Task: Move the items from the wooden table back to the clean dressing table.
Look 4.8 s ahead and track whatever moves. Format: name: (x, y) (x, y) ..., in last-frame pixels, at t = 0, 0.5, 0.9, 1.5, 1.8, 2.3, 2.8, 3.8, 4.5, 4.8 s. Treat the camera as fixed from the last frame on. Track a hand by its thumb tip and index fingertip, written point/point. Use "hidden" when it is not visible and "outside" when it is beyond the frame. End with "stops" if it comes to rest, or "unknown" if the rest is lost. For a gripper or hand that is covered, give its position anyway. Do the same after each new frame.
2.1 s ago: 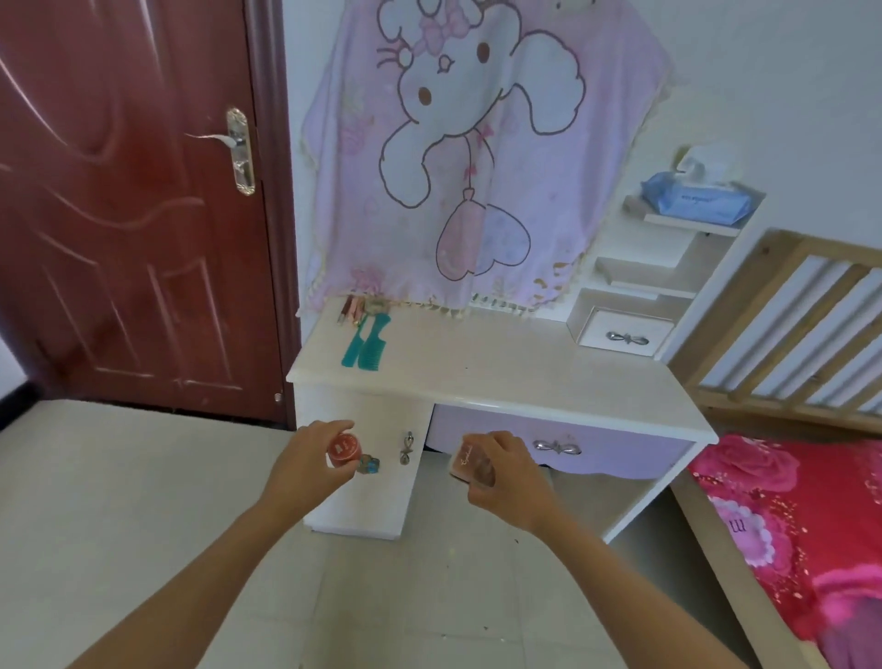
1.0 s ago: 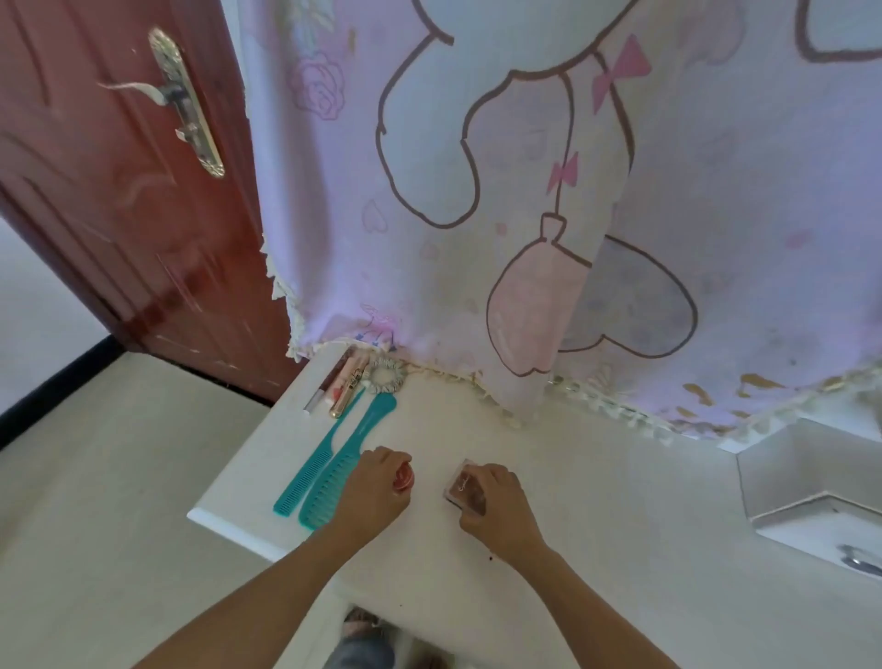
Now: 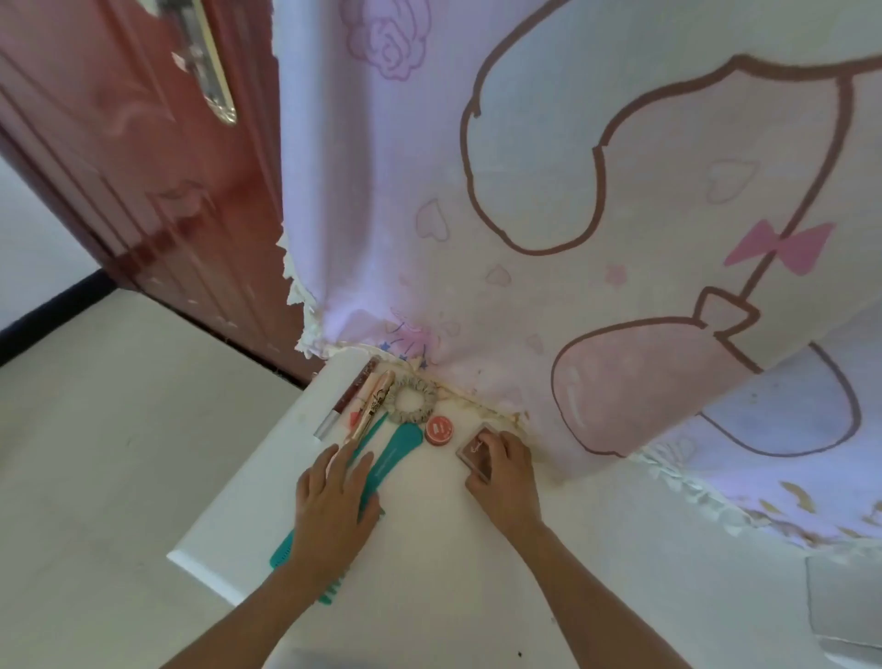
left hand: (380, 490)/(365, 484) (362, 501)/(349, 480) (282, 526)/(260, 481) outside unknown
right hand: (472, 475)/(479, 435) (462, 471)/(467, 424) (381, 517)/(376, 470) outside unknown

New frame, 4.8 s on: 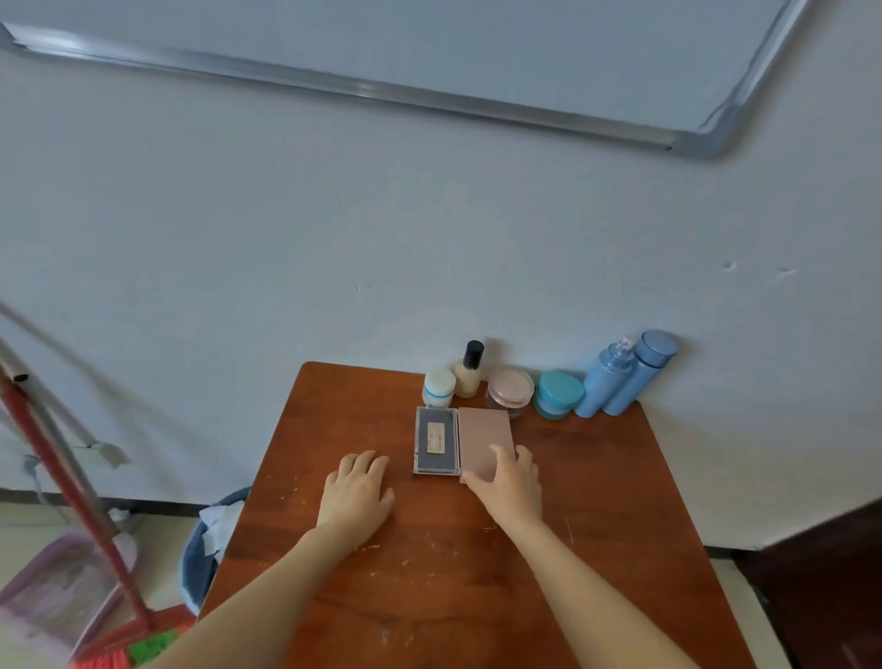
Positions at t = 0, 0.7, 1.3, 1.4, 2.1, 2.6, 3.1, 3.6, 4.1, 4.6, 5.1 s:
dark rectangular palette with label: (436, 440) (439, 427) (401, 458) (382, 468) (429, 466) (463, 655) outside hidden hidden hidden hidden
pink rectangular palette: (485, 441) (527, 448) (529, 466) (513, 470) (551, 536) outside hidden hidden hidden hidden hidden
left hand: (392, 478)/(387, 447) (477, 453)/(432, 403) (419, 479)/(380, 425) (402, 490)/(360, 438) (429, 497)/(422, 426) outside/(495, 595) outside unknown
right hand: (464, 467)/(492, 439) (505, 477)/(548, 433) (505, 500)/(545, 444) (492, 508)/(531, 447) (518, 572)/(569, 527) outside unknown

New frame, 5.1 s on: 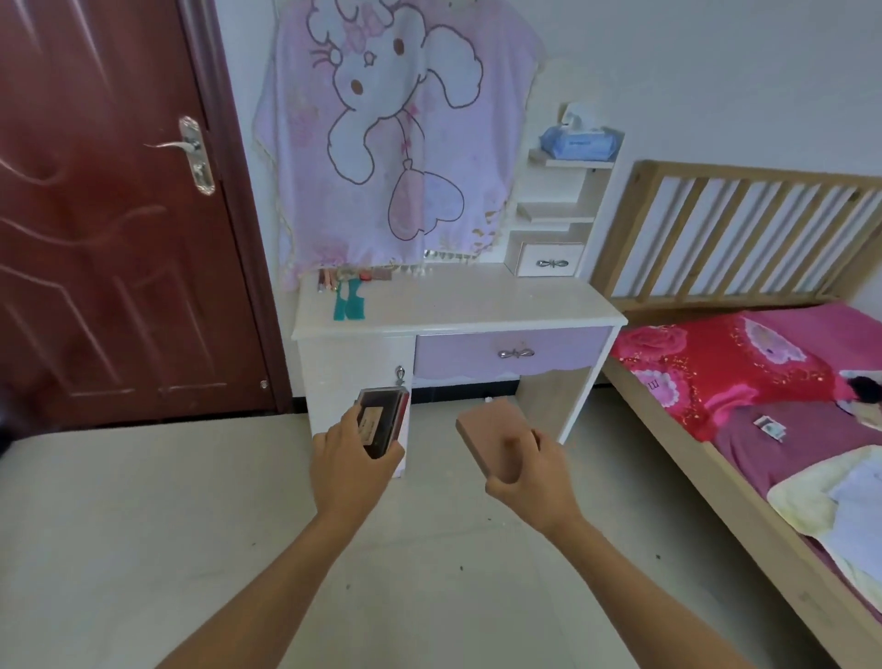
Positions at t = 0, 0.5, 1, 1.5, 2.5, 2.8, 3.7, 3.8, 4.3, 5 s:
dark rectangular palette with label: (378, 421) (368, 377) (377, 328) (384, 291) (372, 289) (372, 289) (372, 289) (372, 289) (372, 289) hidden
pink rectangular palette: (495, 439) (466, 365) (443, 324) (429, 278) (401, 275) (394, 275) (397, 276) (397, 276) hidden hidden
left hand: (390, 439)/(360, 404) (377, 389)/(355, 370) (389, 334)/(365, 321) (394, 297)/(372, 289) (361, 287)/(349, 307) (349, 297)/(340, 324) (320, 297)/(291, 313) (305, 304)/(273, 322) (208, 419)/(163, 432) outside
right hand: (488, 478)/(511, 437) (463, 397)/(474, 370) (441, 349)/(452, 336) (428, 298)/(435, 290) (391, 294)/(406, 288) (384, 293)/(401, 285) (342, 303)/(336, 295) (335, 313)/(329, 301) (260, 372)/(227, 363) outside

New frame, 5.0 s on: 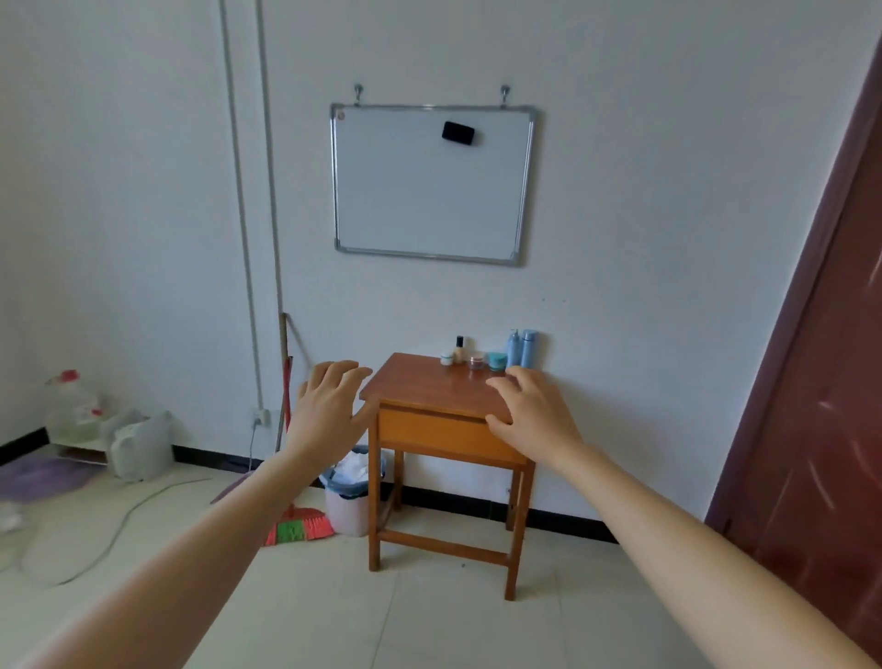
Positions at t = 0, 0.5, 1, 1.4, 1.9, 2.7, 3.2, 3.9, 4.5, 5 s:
small white jar with blue band: (446, 359) (446, 359) (446, 359) (446, 359) (446, 359) (446, 359) (448, 360) (416, 352) (421, 354) (430, 391)
foundation bottle with black cap: (459, 350) (459, 350) (459, 350) (459, 350) (459, 350) (458, 349) (458, 354) (452, 346) (449, 364) (421, 407)
left hand: (373, 389)/(366, 364) (381, 324)/(374, 311) (367, 315)/(360, 306) (388, 324)/(385, 320) (429, 336)/(425, 333) (433, 359)/(428, 356) (450, 360)/(446, 353) (422, 352)/(415, 343) (424, 355)/(429, 345) (422, 392)/(444, 382)
right hand: (484, 411)/(486, 373) (462, 335)/(461, 314) (429, 327)/(427, 312) (435, 340)/(437, 328) (466, 343)/(468, 336) (454, 342)/(459, 343) (451, 349)/(457, 346) (448, 342)/(451, 333) (441, 356)/(449, 352) (414, 397)/(418, 390)

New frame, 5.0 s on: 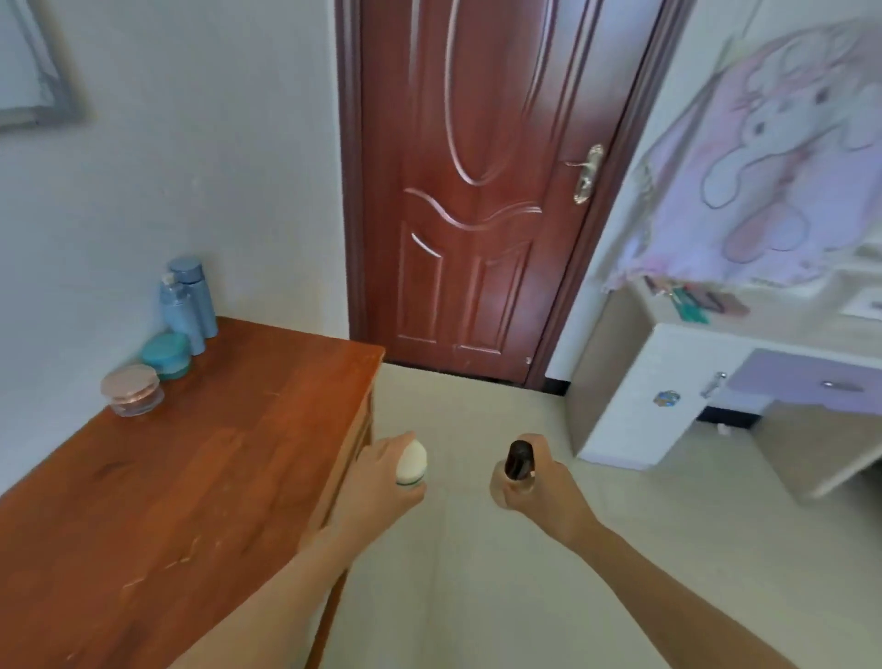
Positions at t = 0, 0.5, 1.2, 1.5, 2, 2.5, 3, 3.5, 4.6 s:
small white jar with blue band: (411, 462) (802, 568) outside outside outside (840, 329) (803, 293) (770, 283) (736, 287)
foundation bottle with black cap: (514, 473) outside outside outside outside outside (863, 297) (804, 285) (761, 278)
left hand: (426, 476)/(410, 427) (822, 595)/(795, 528) outside outside outside (843, 338)/(818, 318) (807, 302)/(790, 287) (772, 292)/(756, 281) (736, 297)/(721, 288)
right hand: (502, 480)/(514, 460) outside outside outside outside outside (851, 302)/(858, 292) (796, 290)/(795, 284) (750, 283)/(750, 280)

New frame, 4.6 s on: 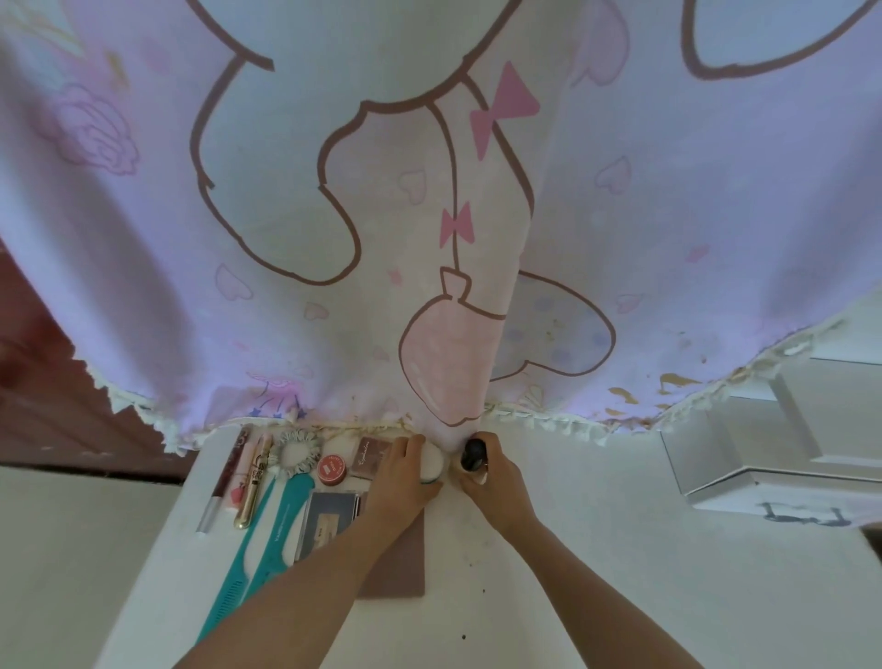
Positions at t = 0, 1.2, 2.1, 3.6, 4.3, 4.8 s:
small white jar with blue band: (430, 462) (411, 530) hidden hidden hidden hidden
foundation bottle with black cap: (471, 461) (460, 528) hidden hidden hidden hidden
left hand: (438, 476)/(421, 438) outside unknown
right hand: (454, 464)/(468, 441) outside/(141, 641) unknown

